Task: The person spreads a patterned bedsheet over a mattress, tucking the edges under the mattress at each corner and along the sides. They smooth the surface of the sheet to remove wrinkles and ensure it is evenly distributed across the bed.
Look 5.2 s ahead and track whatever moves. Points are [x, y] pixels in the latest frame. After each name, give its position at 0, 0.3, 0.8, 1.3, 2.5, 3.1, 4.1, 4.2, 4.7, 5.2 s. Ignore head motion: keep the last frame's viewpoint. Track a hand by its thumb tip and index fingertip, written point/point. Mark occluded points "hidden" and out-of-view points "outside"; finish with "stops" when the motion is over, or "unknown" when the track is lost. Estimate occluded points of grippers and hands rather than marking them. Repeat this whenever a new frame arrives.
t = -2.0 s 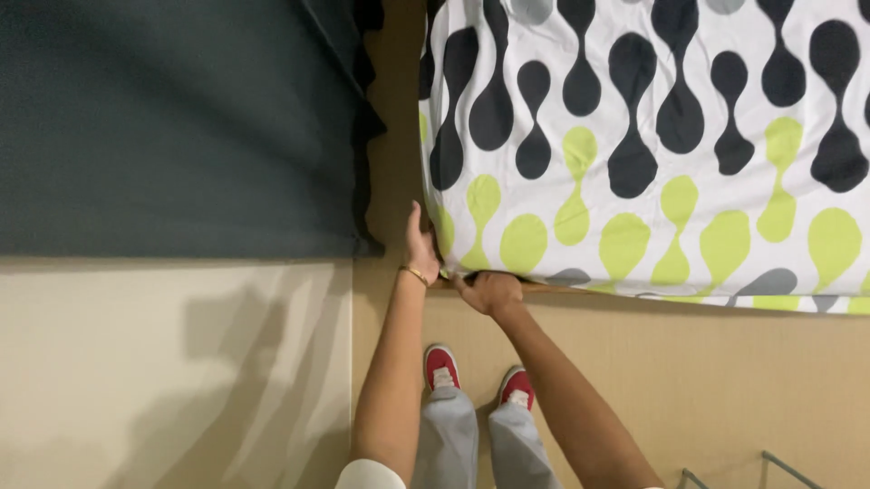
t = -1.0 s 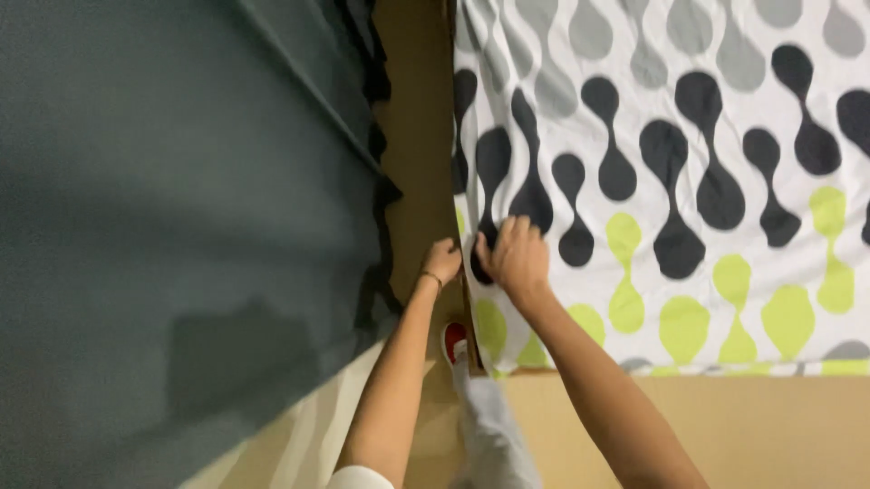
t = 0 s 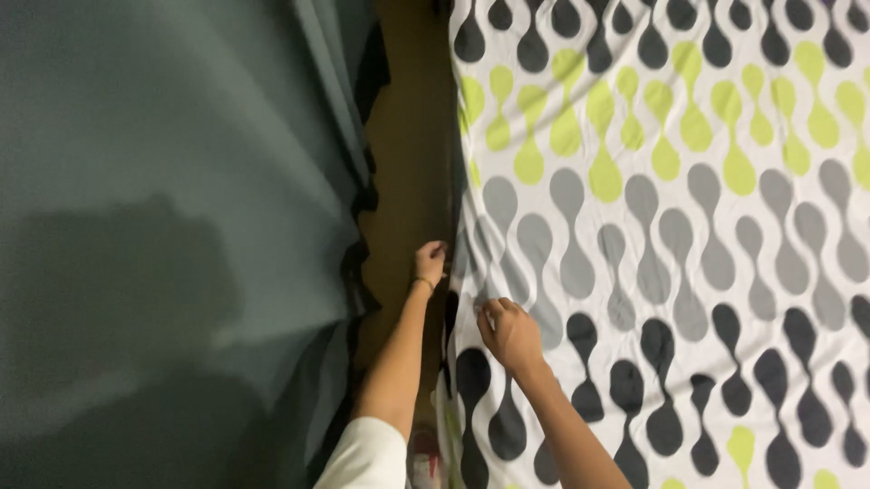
white bedsheet with black, gray and lime pattern: [659, 204] [650, 172] [639, 158] [658, 147] [660, 175] [645, 180] [656, 173] [654, 168] [639, 206] [638, 191]
left hand: [444, 252]/[444, 246] [443, 234]/[449, 234] [473, 206]/[472, 214] [492, 197]/[496, 203] [439, 237]/[426, 219] [441, 216]/[436, 214] [462, 255]/[459, 253] [474, 255]/[471, 269] [465, 283]/[462, 287] [462, 273]/[463, 289]
right hand: [483, 315]/[489, 314] [480, 218]/[485, 216] [475, 191]/[484, 204] [485, 189]/[497, 204] [473, 194]/[477, 193] [462, 201]/[467, 196] [465, 217]/[462, 209] [468, 222]/[464, 213] [456, 252]/[457, 235] [468, 254]/[470, 242]

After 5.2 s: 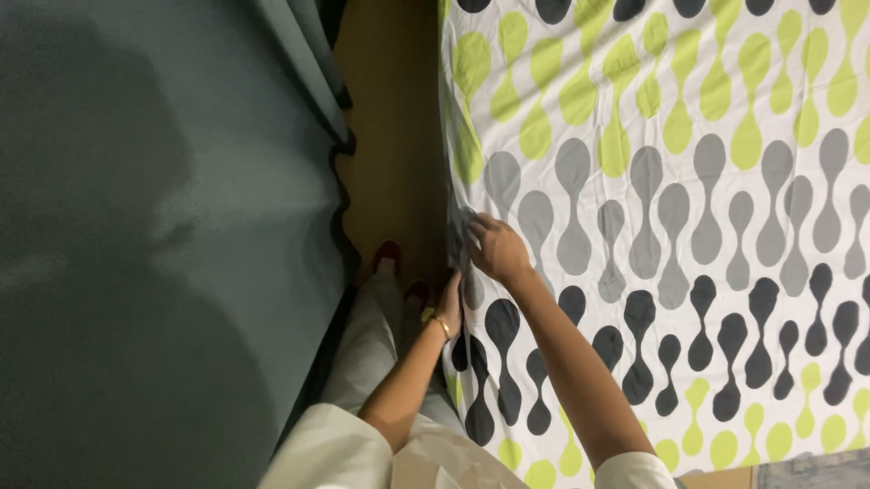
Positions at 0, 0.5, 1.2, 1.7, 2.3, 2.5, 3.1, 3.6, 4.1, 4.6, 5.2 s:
white bedsheet with black, gray and lime pattern: [663, 183] [683, 171] [671, 177] [624, 214] [635, 219] [634, 221] [616, 222] [607, 212] [651, 160] [640, 62] outside
left hand: [460, 263]/[459, 270] [474, 246]/[475, 253] [476, 264]/[475, 276] [465, 281]/[470, 282] [478, 263]/[479, 267] [458, 282]/[458, 292] [462, 313]/[468, 311] [451, 227]/[456, 219] [436, 177]/[436, 179] [443, 69]/[437, 91] outside/[390, 1]
right hand: [468, 246]/[470, 230] [477, 243]/[478, 223] [471, 262]/[473, 229] [467, 262]/[462, 233] [482, 256]/[467, 232] [476, 267]/[470, 246] [464, 322]/[467, 326] [452, 238]/[453, 222] [454, 198]/[449, 170] [446, 57]/[452, 14] outside

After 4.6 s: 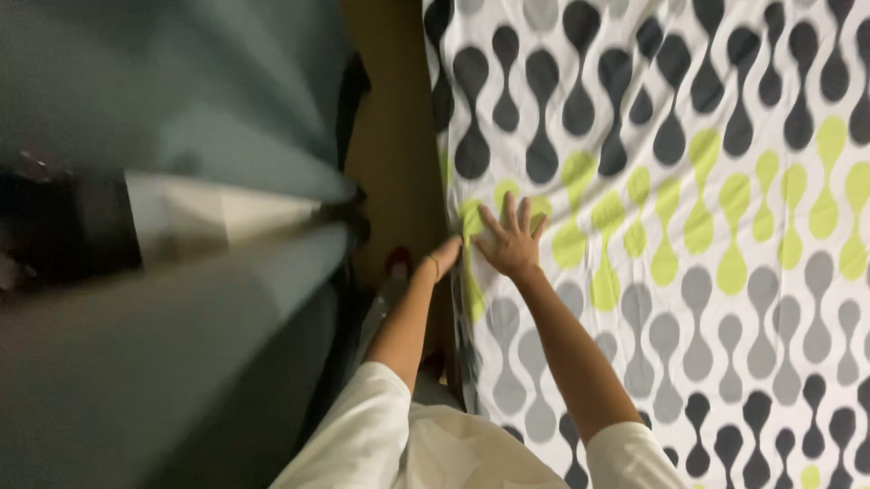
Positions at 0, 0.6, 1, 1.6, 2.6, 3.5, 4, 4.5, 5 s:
white bedsheet with black, gray and lime pattern: [659, 251] [694, 168] [737, 35] outside outside outside outside outside outside
left hand: [472, 233]/[465, 238] [422, 158]/[420, 160] [468, 18]/[468, 14] outside outside outside outside outside outside
right hand: [477, 239]/[481, 202] [483, 182]/[505, 131] [494, 40]/[511, 6] outside outside outside outside outside outside

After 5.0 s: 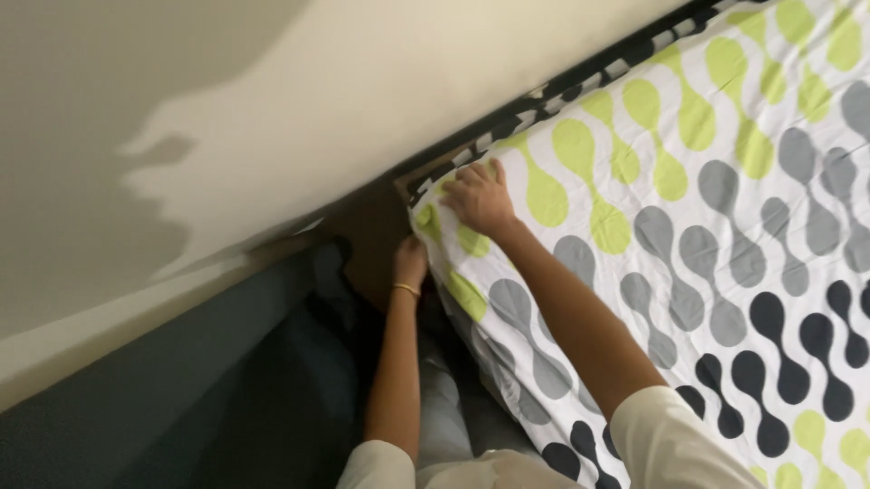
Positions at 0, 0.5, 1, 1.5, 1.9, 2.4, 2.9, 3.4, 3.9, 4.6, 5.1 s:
white bedsheet with black, gray and lime pattern: [693, 272] [665, 275] [681, 266] [688, 264] [666, 272] [659, 288] [660, 289] [658, 299] [664, 325] [681, 374] [680, 397]
left hand: [417, 235]/[421, 234] [429, 235]/[442, 230] [440, 215]/[447, 213] [438, 230]/[444, 230] [430, 244]/[433, 241] [466, 297]/[473, 288] [470, 328]/[481, 321] [473, 353]/[495, 367] [494, 372]/[498, 366] [534, 420]/[544, 411] [547, 432]/[557, 427]
right hand: [443, 202]/[447, 186] [430, 207]/[456, 195] [439, 208]/[455, 203] [487, 167]/[509, 163] [463, 171]/[480, 164] [458, 285]/[465, 288] [448, 289]/[452, 290] [448, 302]/[454, 298] [443, 301]/[442, 293] [514, 410]/[514, 399] [522, 428]/[523, 413]

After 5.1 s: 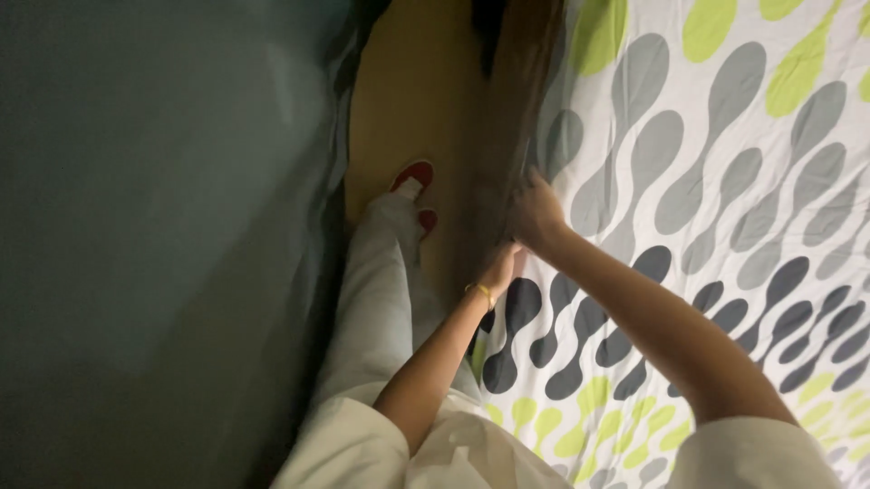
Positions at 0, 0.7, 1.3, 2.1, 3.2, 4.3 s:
white bedsheet with black, gray and lime pattern: [707, 251] [730, 244] [702, 261] [707, 264] outside outside
left hand: [522, 244]/[526, 250] [526, 253]/[529, 255] [525, 268]/[526, 266] [532, 202]/[536, 196] outside outside
right hand: [517, 216]/[522, 205] [505, 210]/[510, 208] [513, 236]/[523, 232] [528, 166]/[537, 160] outside outside

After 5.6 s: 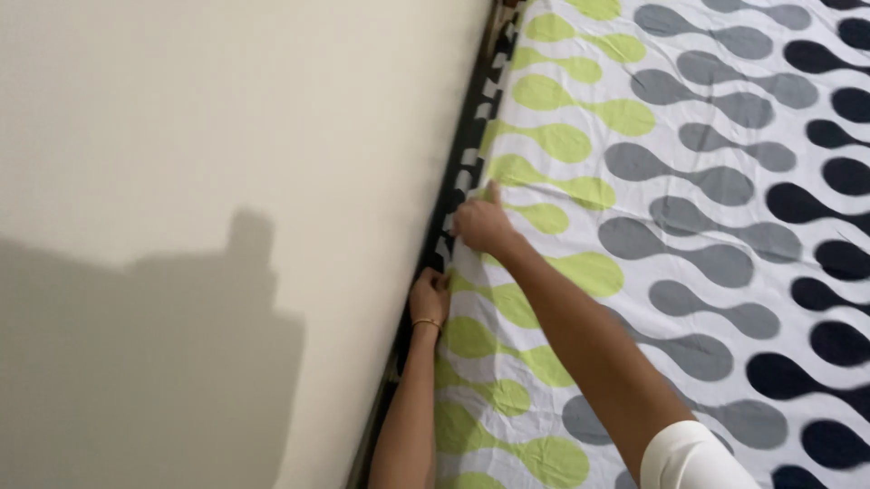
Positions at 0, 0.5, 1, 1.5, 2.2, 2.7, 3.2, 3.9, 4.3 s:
white bedsheet with black, gray and lime pattern: [687, 251] [679, 245] [668, 256] [715, 219] [704, 207] [696, 199] [714, 246] [744, 310] [737, 304]
left hand: [444, 280]/[443, 285] [456, 246]/[452, 239] [465, 256]/[464, 261] [471, 238]/[468, 255] [471, 243]/[466, 264] [456, 229]/[458, 233] [454, 277]/[452, 283] [446, 370]/[442, 372] [428, 382]/[439, 386]
right hand: [458, 232]/[464, 227] [451, 236]/[457, 229] [447, 241]/[458, 224] [455, 235]/[468, 223] [456, 208]/[465, 208] [454, 198]/[459, 193] [466, 244]/[465, 220] [442, 353]/[450, 341] [437, 384]/[453, 353]

